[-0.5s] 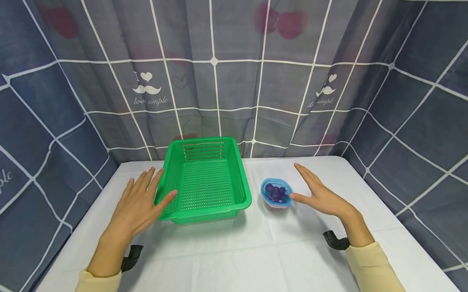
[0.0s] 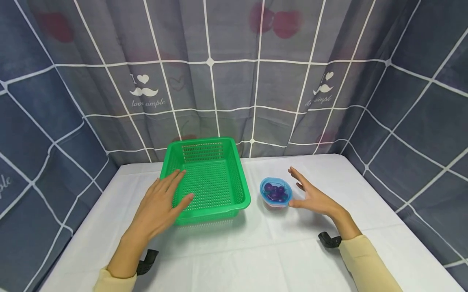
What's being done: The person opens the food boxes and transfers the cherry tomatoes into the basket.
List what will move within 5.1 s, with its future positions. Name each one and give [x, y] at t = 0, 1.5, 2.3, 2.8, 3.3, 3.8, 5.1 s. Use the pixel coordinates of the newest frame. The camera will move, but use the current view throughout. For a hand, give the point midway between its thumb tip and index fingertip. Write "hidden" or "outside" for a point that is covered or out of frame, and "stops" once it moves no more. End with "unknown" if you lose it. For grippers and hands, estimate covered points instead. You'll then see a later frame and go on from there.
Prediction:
left hand: [187, 184] [258, 191] [289, 198] stops
right hand: [290, 186] [282, 196] stops

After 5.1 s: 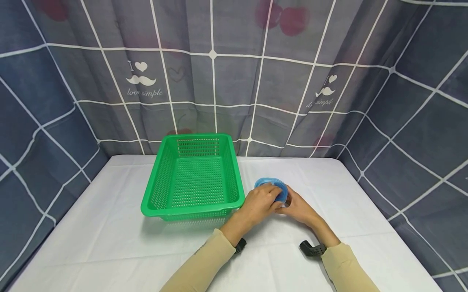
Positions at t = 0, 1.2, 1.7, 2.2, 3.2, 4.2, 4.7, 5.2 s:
blue plastic lid: [273, 189] [277, 188] [286, 190] [296, 202] [284, 239] [279, 248] stops
left hand: [282, 199] [286, 199] [293, 201] [301, 217] [285, 260] [275, 274] [278, 272] [283, 245]

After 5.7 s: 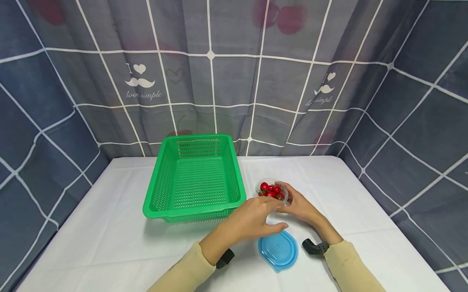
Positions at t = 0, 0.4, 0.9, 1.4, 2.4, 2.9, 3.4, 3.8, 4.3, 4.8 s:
red cherry tomato: hidden hidden hidden hidden [277, 189] [278, 189] [279, 188] [282, 186] [284, 181] [277, 173]
left hand: [284, 218] [284, 204] [283, 196] [286, 192] [278, 192] [279, 192] [280, 192] [283, 189] [285, 184] [279, 176]

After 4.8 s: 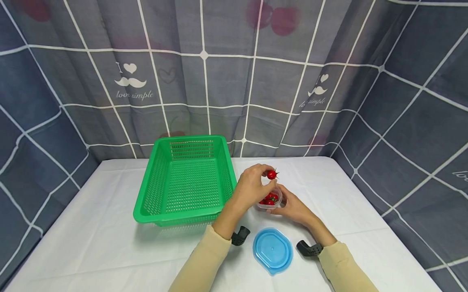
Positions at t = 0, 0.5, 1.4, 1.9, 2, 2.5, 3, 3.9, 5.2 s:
red cherry tomato: [271, 174] [256, 165] [224, 157] [212, 155] [213, 155] [213, 202] stops
left hand: [274, 178] [259, 168] [226, 159] [215, 157] [215, 156] [218, 157] [234, 162] [269, 183] [273, 196]

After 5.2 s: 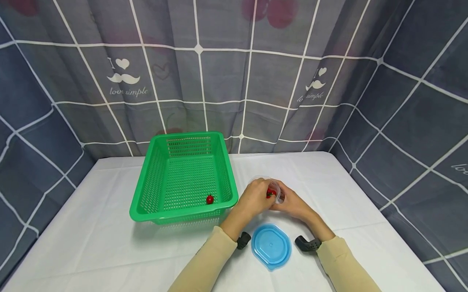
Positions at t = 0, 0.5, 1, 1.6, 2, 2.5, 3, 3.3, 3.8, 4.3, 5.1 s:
red cherry tomato: hidden hidden hidden hidden hidden hidden [271, 196] [270, 195] [267, 190] [260, 178] [234, 164]
left hand: [271, 193] [270, 193] [272, 196] [273, 202] [274, 202] [275, 200] [275, 201] [273, 202] [267, 194] [260, 181] [233, 166]

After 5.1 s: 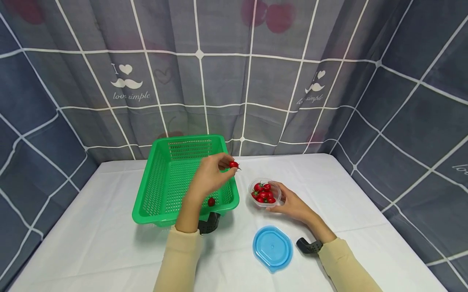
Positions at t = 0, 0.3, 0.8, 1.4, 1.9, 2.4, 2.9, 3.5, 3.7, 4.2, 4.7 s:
red cherry tomato: [234, 165] [225, 164] [210, 163] [219, 183] stops
left hand: [233, 167] [224, 166] [208, 166] [206, 165] [217, 164] [237, 166] [260, 178] [271, 189] [273, 192] [274, 199] [275, 202]

